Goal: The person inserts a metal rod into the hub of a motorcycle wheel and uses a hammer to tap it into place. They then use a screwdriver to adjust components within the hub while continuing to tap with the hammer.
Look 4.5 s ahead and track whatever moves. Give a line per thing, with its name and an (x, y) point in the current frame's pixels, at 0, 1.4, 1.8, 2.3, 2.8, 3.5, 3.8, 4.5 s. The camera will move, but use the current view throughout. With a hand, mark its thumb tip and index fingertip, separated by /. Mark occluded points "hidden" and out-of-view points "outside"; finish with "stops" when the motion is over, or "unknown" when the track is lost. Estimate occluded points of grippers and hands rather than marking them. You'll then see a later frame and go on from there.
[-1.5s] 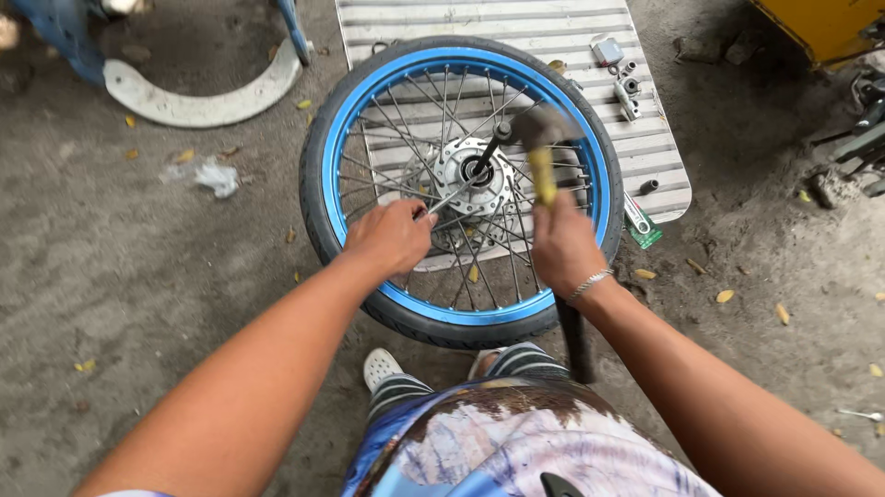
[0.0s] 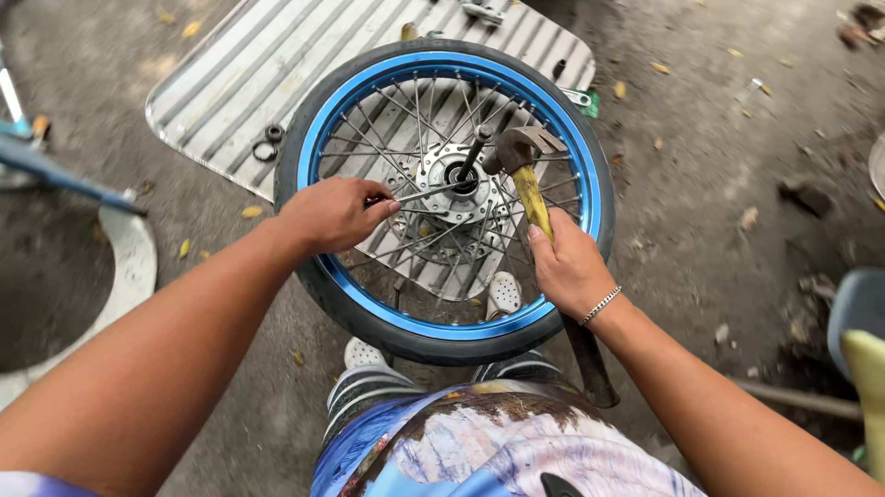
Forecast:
claw hammer with yellow and black handle: (541, 228) (527, 234) (498, 235) (453, 228) (468, 207) (441, 208) (448, 195) (486, 211)
screwdriver with red handle: (393, 202) (387, 172) (361, 150) (383, 108) (393, 102) (396, 93) (378, 100) (369, 159)
left hand: (396, 207)/(387, 207) (384, 176)/(377, 174) (361, 153)/(357, 152) (377, 106)/(380, 113) (389, 103)/(389, 108) (389, 93)/(398, 97) (373, 98)/(379, 103) (369, 162)/(369, 159)
right hand: (531, 226)/(539, 234) (514, 228)/(522, 249) (484, 230)/(491, 249) (447, 217)/(451, 236) (454, 202)/(459, 219) (439, 194)/(445, 215) (441, 185)/(438, 208) (471, 205)/(480, 220)

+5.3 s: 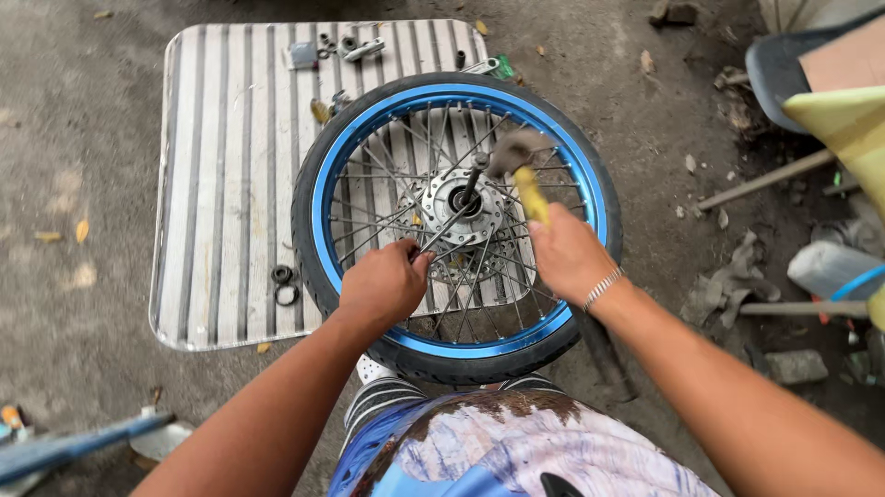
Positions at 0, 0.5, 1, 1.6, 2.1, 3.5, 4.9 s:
claw hammer with yellow and black handle: (539, 221) (554, 214) (558, 213) (567, 171) (556, 189) (526, 138) (522, 116)
screwdriver with red handle: (419, 251) (435, 252) (469, 266) (488, 271) (491, 272) (513, 235) (523, 216)
left hand: (430, 255)/(417, 256) (439, 258)/(424, 262) (477, 270)/(463, 285) (497, 274)/(487, 291) (503, 270)/(489, 285) (527, 235)/(521, 254) (535, 210)/(530, 230)
right hand: (527, 229)/(541, 233) (544, 216)/(557, 227) (553, 217)/(560, 220) (566, 182)/(561, 178) (559, 188)/(555, 182) (528, 143)/(527, 141) (522, 122)/(520, 123)

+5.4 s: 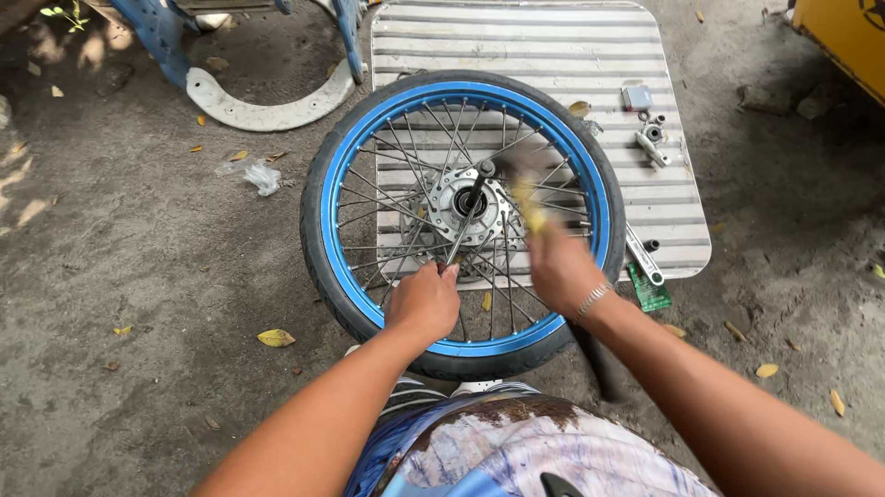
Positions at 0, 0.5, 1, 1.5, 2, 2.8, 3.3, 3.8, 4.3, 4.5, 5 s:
claw hammer with yellow and black handle: (541, 235) (558, 227) (536, 249) (532, 241) (535, 208) (533, 162) (530, 180) (534, 186) (582, 175) (586, 203) (551, 242)
screwdriver with red handle: (449, 260) (447, 263) (400, 243) (416, 255) (446, 269) (465, 273) (466, 274) (464, 275) (454, 282) (455, 289) (431, 275)
left hand: (454, 267)/(437, 277) (451, 266)/(438, 280) (399, 244)/(389, 265) (414, 261)/(409, 276) (450, 273)/(458, 300) (472, 275)/(471, 292) (473, 276)/(468, 293) (471, 274)/(470, 296) (461, 284)/(453, 302) (462, 293)/(446, 310) (435, 282)/(423, 296)
right hand: (535, 222)/(545, 230) (544, 220)/(554, 231) (526, 248)/(534, 267) (520, 240)/(530, 256) (526, 207)/(538, 213) (533, 172)/(539, 182) (516, 182)/(525, 183) (519, 191)/(528, 189) (574, 174)/(587, 190) (578, 203)/(591, 218) (546, 244)/(554, 261)

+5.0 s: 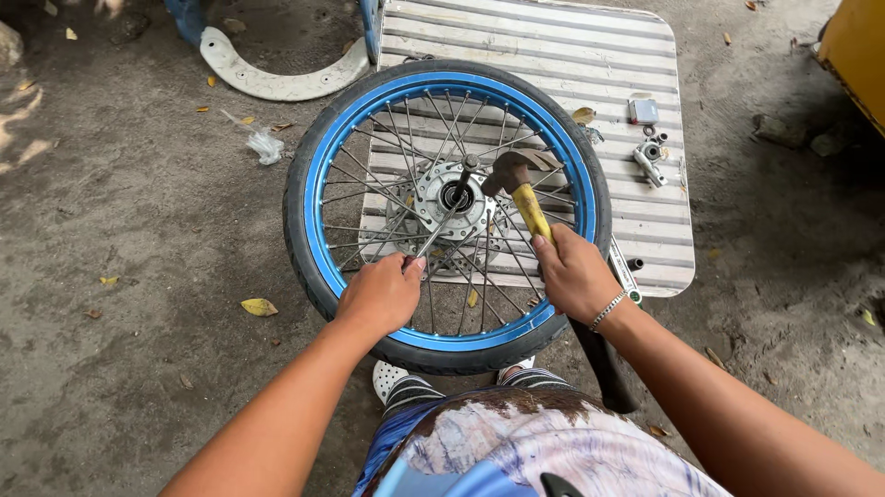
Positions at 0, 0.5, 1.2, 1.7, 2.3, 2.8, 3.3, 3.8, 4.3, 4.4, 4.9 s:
claw hammer with yellow and black handle: (542, 237) (535, 226) (541, 208) (533, 237) (620, 191) (685, 209) (713, 215) (617, 289) (529, 295) (529, 292) (577, 278)
screwdriver with red handle: (418, 254) (424, 252) (427, 251) (429, 254) (421, 244) (417, 236) (424, 240) (406, 272) (380, 231) (376, 228) (410, 172)
left hand: (419, 260)/(407, 274) (424, 258)/(410, 263) (429, 254)/(408, 259) (431, 259)/(417, 272) (424, 251)/(412, 260) (418, 243)/(406, 248) (428, 249)/(419, 262) (412, 279)/(398, 285) (377, 238)/(369, 237) (368, 234)/(366, 236) (419, 183)/(408, 155)
right hand: (537, 238)/(543, 257) (528, 228)/(537, 240) (527, 207)/(534, 214) (524, 218)/(534, 223) (609, 191)/(612, 212) (669, 206)/(673, 231) (690, 216)/(696, 235) (604, 292)/(611, 309) (515, 286)/(519, 304) (518, 287)/(520, 305) (558, 275)/(562, 290)

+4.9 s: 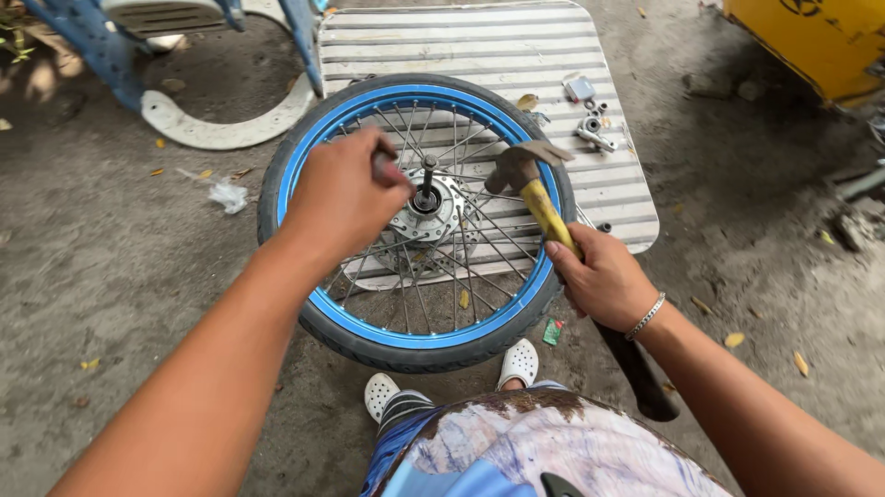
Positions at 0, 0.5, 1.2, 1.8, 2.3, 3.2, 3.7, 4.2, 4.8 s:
claw hammer with yellow and black handle: (564, 246) (595, 187) (582, 170) (593, 164) (586, 167) (588, 165) (592, 149) (611, 145) (559, 173)
screwdriver with red handle: (391, 177) (432, 150) (448, 161) (448, 157) (449, 160) (444, 160) (446, 159) (431, 157) (421, 163)
left hand: (402, 186)/(386, 162) (460, 150)/(438, 142) (479, 168)/(456, 148) (478, 163)/(456, 146) (472, 172)/(451, 149) (469, 168)/(456, 151) (468, 171)/(452, 153) (444, 176)/(435, 165) (435, 178)/(428, 167)
right hand: (547, 247)/(553, 261) (583, 193)/(580, 217) (566, 171)/(581, 192) (582, 172)/(596, 192) (571, 173)/(593, 195) (577, 174)/(597, 190) (554, 139)/(566, 161) (599, 157)/(597, 183) (548, 188)/(562, 206)

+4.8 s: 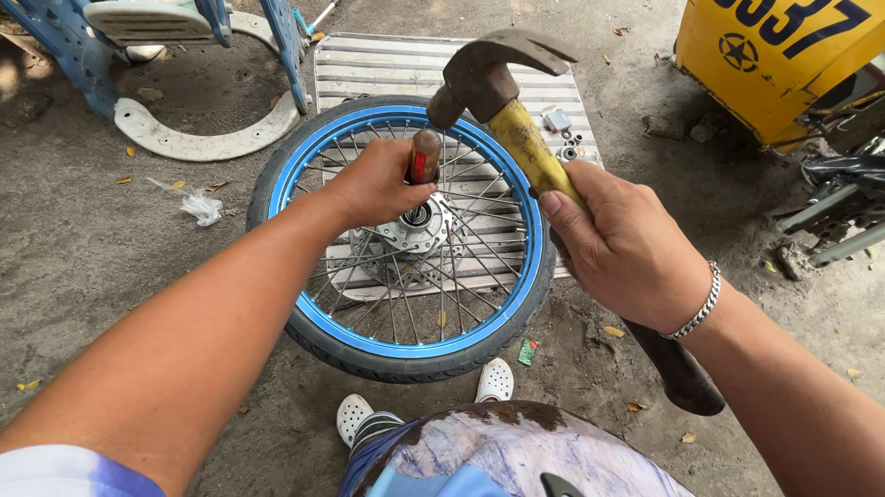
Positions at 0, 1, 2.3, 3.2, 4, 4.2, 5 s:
claw hammer with yellow and black handle: (559, 188) (573, 157) (525, 120) (604, 120) (589, 140) (577, 148) (564, 154)
screwdriver with red handle: (419, 177) (424, 180) (407, 152) (424, 142) (433, 145) stops
left hand: (432, 191)/(425, 181) (438, 195)/(428, 180) (428, 161)/(411, 149) (432, 155)/(425, 143) (441, 158)/(440, 144) (451, 160)/(443, 150) (463, 155)/(439, 150)
right hand: (549, 200)/(560, 218) (559, 170)/(563, 192) (523, 123)/(543, 154) (587, 112)/(590, 152) (568, 135)/(577, 166) (551, 137)/(562, 170) (537, 144)/(567, 174)

